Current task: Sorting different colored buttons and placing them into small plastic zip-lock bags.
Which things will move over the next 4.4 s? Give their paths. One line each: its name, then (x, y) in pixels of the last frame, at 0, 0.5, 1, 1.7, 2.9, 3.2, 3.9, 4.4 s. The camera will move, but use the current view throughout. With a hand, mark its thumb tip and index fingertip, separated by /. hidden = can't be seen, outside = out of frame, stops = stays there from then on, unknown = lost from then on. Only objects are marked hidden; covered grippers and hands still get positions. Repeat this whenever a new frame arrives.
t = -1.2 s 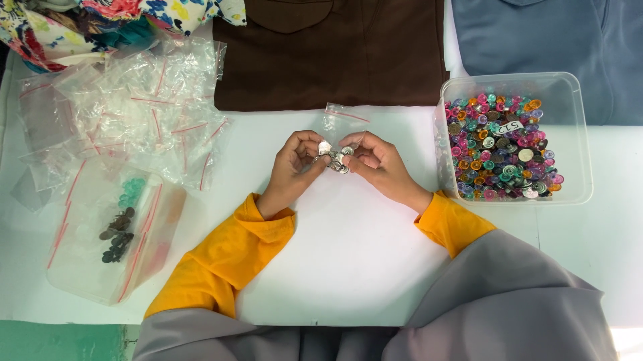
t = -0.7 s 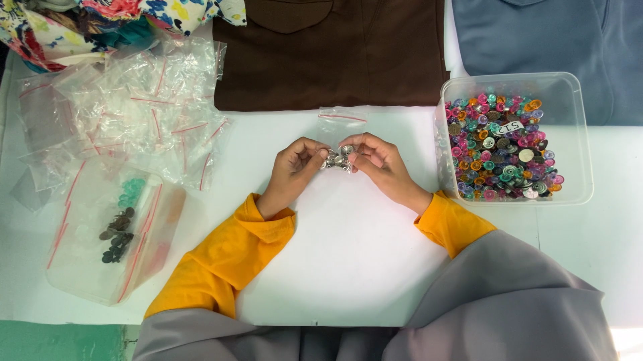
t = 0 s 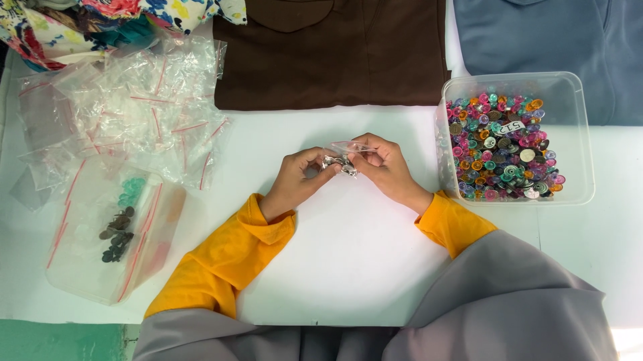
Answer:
small zip-lock bag of silver buttons: (343, 160) (338, 158) (341, 156) (337, 174) (340, 171) (340, 173) (342, 182) (343, 170)
left hand: (337, 167)/(337, 159) (335, 164)/(331, 161) (334, 159)/(329, 160) (330, 158)/(332, 153) (321, 150)/(319, 157) (334, 164)/(328, 151) (336, 161)/(331, 166) (324, 149)/(321, 155)

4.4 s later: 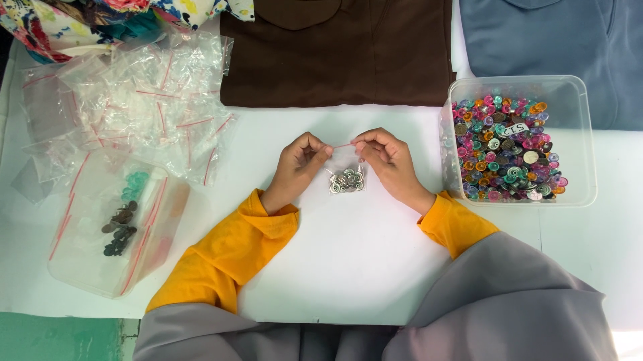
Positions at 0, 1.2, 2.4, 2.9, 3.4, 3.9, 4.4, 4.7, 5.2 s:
small zip-lock bag of silver buttons: (347, 170) (344, 182) (333, 155) (344, 140) (344, 146) (337, 152) (257, 153) (131, 182) (85, 190)
left hand: (329, 149)/(325, 155) (339, 163)/(339, 160) (313, 135)/(316, 144) (339, 159)/(332, 151) (337, 160)/(333, 155) (332, 165)/(328, 157) (197, 207)/(154, 189) (104, 243)/(92, 218) (81, 205)/(77, 197)
right hand: (360, 146)/(354, 144) (345, 167)/(345, 160) (344, 168)/(342, 147) (349, 158)/(349, 143) (350, 153)/(348, 149) (335, 169)/(341, 161) (257, 164)/(255, 150) (144, 182)/(130, 161) (91, 190)/(81, 178)

